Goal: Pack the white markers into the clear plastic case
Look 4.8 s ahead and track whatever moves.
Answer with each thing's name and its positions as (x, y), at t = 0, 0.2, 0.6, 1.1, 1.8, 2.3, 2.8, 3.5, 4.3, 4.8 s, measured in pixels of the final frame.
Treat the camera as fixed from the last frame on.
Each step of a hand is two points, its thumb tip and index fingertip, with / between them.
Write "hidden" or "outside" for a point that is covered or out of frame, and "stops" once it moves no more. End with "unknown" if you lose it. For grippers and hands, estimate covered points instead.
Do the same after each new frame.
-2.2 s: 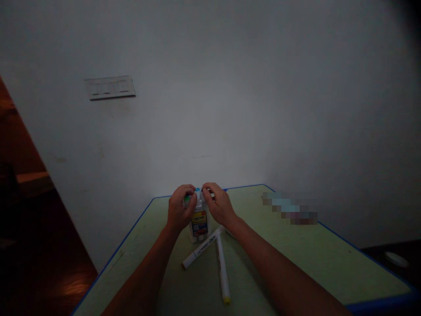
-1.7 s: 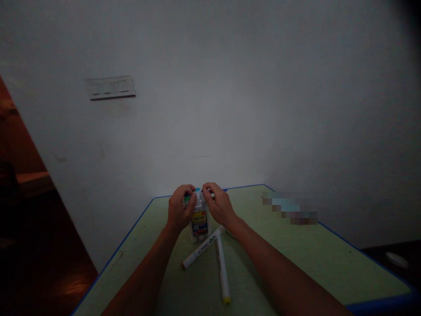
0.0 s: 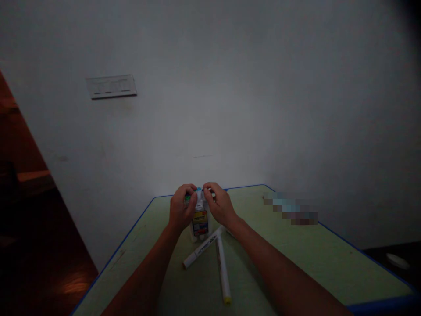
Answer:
left hand: (195, 194)/(195, 197) (196, 194)/(196, 197) (199, 197)/(201, 197) stops
right hand: (205, 190)/(202, 190) (205, 190)/(202, 191) (206, 190)/(201, 190) (206, 190)/(201, 191) (206, 190)/(201, 192) (206, 190)/(200, 192) (206, 190)/(199, 192) (206, 191)/(199, 193) (204, 192)/(198, 197) (202, 195)/(197, 200)

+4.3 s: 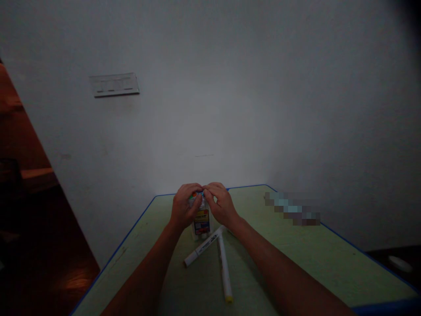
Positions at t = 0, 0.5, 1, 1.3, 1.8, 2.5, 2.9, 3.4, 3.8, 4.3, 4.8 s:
white marker with orange tip: (203, 248) (203, 248) (203, 248) (203, 248) (204, 250) (218, 178) (205, 173) hidden hidden hidden hidden
right hand: (206, 191)/(199, 195) (203, 194)/(199, 198) (218, 185)/(215, 189) (219, 214)/(224, 216) (215, 228)/(219, 228) (242, 162)/(241, 161) (213, 157)/(212, 158) (202, 189)/(201, 192) (205, 188)/(204, 195) (217, 183)/(214, 186) (218, 223)/(219, 220)

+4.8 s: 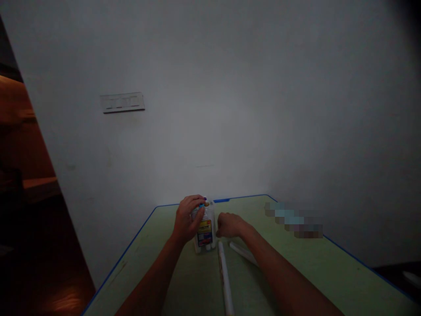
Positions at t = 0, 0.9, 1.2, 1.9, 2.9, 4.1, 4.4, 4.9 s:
white marker with yellow tip: (225, 279) (240, 277) (236, 266) (224, 233) (194, 195) hidden hidden hidden
white marker with green tip: (243, 253) (243, 253) (243, 253) (243, 253) (243, 253) (249, 262) (248, 249) (210, 179)

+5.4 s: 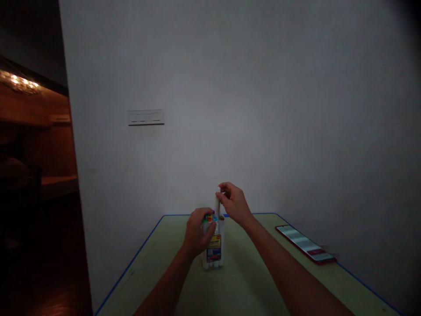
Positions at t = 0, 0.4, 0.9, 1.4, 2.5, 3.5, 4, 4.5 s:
white marker with green tip: (218, 205) (216, 214) (219, 213) (227, 191) (222, 188) (217, 193) stops
right hand: (218, 194)/(217, 191) (216, 212)/(213, 206) (218, 213)/(215, 206) (238, 174)/(238, 168) (223, 200)/(224, 202) (214, 206)/(218, 210) (215, 207)/(216, 208) (214, 206)/(214, 204)

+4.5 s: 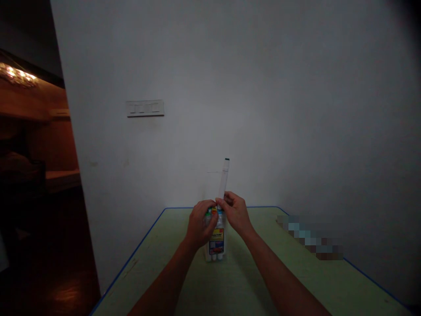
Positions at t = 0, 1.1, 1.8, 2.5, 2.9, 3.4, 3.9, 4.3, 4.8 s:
white marker with green tip: (224, 184) (226, 185) (222, 186) (222, 190) (219, 196) (222, 204) hidden hidden hidden
left hand: (216, 215)/(218, 206) (216, 215)/(218, 207) (216, 216)/(217, 209) (217, 216)/(218, 209) (217, 215)/(218, 209) (216, 215)/(216, 208) (216, 215)/(214, 205) (213, 213)/(214, 205) (208, 211)/(210, 206)
right hand: (217, 199)/(217, 197) (219, 200)/(220, 204) (218, 201)/(219, 207) (217, 203)/(218, 207) (217, 200)/(219, 209) (217, 202)/(215, 200) (219, 198)/(215, 201) (221, 205)/(214, 204) (223, 206)/(216, 204)

